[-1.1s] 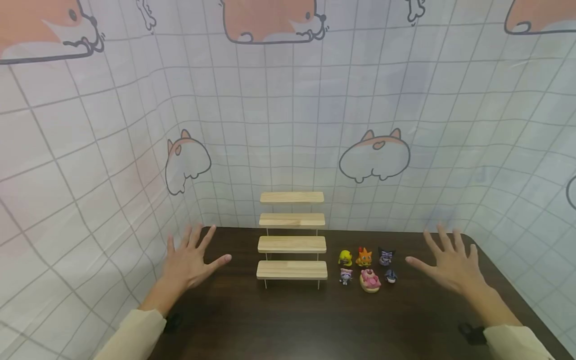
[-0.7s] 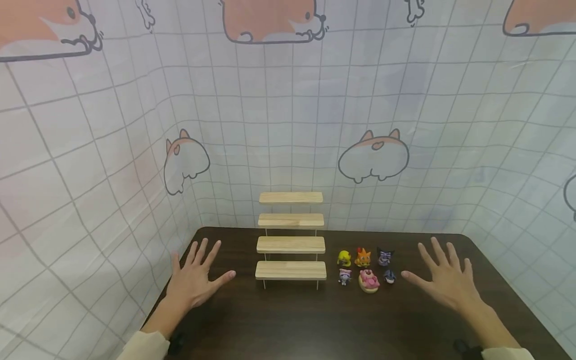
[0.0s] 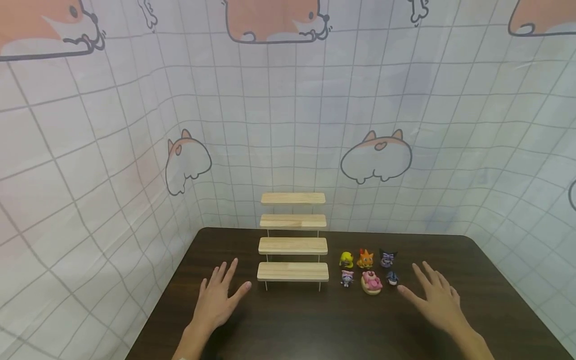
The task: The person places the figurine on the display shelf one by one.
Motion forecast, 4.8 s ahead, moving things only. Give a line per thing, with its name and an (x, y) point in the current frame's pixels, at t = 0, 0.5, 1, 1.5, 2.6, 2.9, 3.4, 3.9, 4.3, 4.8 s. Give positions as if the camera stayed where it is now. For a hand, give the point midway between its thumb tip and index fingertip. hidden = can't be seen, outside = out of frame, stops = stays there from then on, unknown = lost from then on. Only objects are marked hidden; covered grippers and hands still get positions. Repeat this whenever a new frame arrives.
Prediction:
small dark blue figurine: (392, 278) (392, 278) (392, 278) (392, 278) (392, 275) (392, 275) (395, 274) (392, 271) (384, 265) (358, 258)
left hand: (244, 266) (249, 261) (253, 260) (259, 262) stops
right hand: (401, 271) (395, 272) (393, 269) (390, 269) (387, 270) (388, 269) (391, 268) (388, 265) (380, 260) (355, 254)

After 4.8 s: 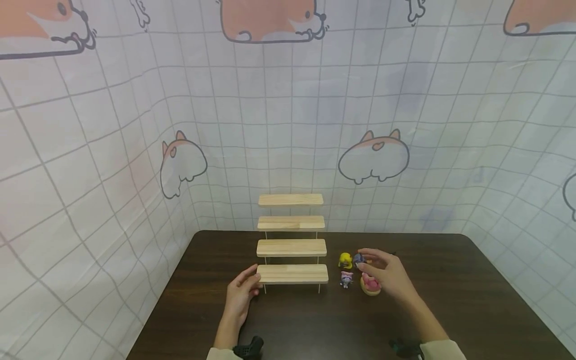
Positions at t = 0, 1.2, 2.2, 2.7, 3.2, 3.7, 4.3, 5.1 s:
small dark blue figurine: (358, 259) (300, 244) (270, 241) stops
right hand: (355, 255) (298, 240) (270, 237) (269, 237) (267, 238) (267, 237) (279, 240) (319, 257)

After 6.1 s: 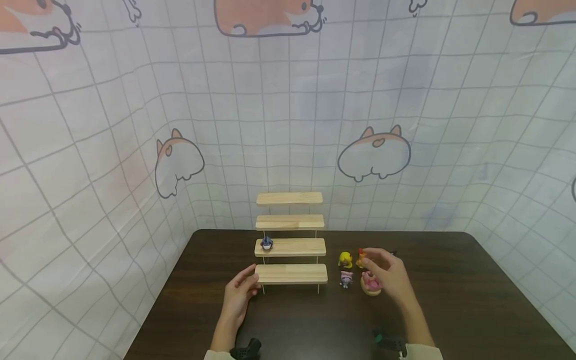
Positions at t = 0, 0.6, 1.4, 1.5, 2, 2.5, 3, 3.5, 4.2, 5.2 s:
pink bear figurine on a round base: (371, 284) (371, 284) (370, 283) (370, 283) (372, 283) (371, 283) (371, 283) (372, 277) (371, 271) (353, 264)
right hand: (359, 253) (368, 260) (368, 270) (367, 271) (365, 274) (365, 275) (365, 275) (367, 271) (366, 265) (349, 259)

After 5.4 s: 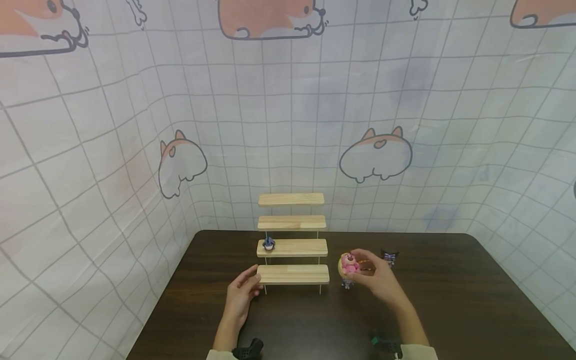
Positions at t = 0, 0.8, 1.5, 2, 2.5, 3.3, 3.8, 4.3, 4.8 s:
pink bear figurine on a round base: (349, 265) (321, 265) (303, 259) (301, 248) (298, 244) (293, 243) stops
right hand: (346, 260) (319, 260) (301, 254) (299, 243) (295, 238) (291, 238) stops

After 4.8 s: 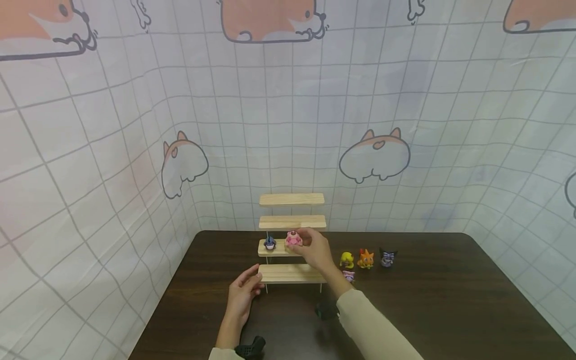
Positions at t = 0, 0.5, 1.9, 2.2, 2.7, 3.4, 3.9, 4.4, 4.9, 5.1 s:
small pink and lilac figurine: (348, 276) (348, 276) (348, 276) (348, 276) (347, 278) (347, 278) (347, 274) (349, 269) (351, 264) (350, 263)
right hand: (292, 236) (306, 242) (350, 264) (348, 267) (343, 272) (344, 272) (344, 268) (346, 262) (346, 257) (345, 256)

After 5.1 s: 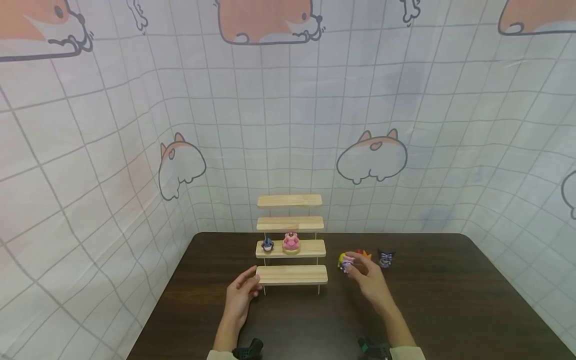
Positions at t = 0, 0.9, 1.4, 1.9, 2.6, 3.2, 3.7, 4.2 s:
small pink and lilac figurine: (347, 264) (332, 253) (324, 247) (318, 242) stops
right hand: (342, 257) (329, 246) (321, 240) (316, 236) (314, 234) (314, 234) (314, 233) (327, 240)

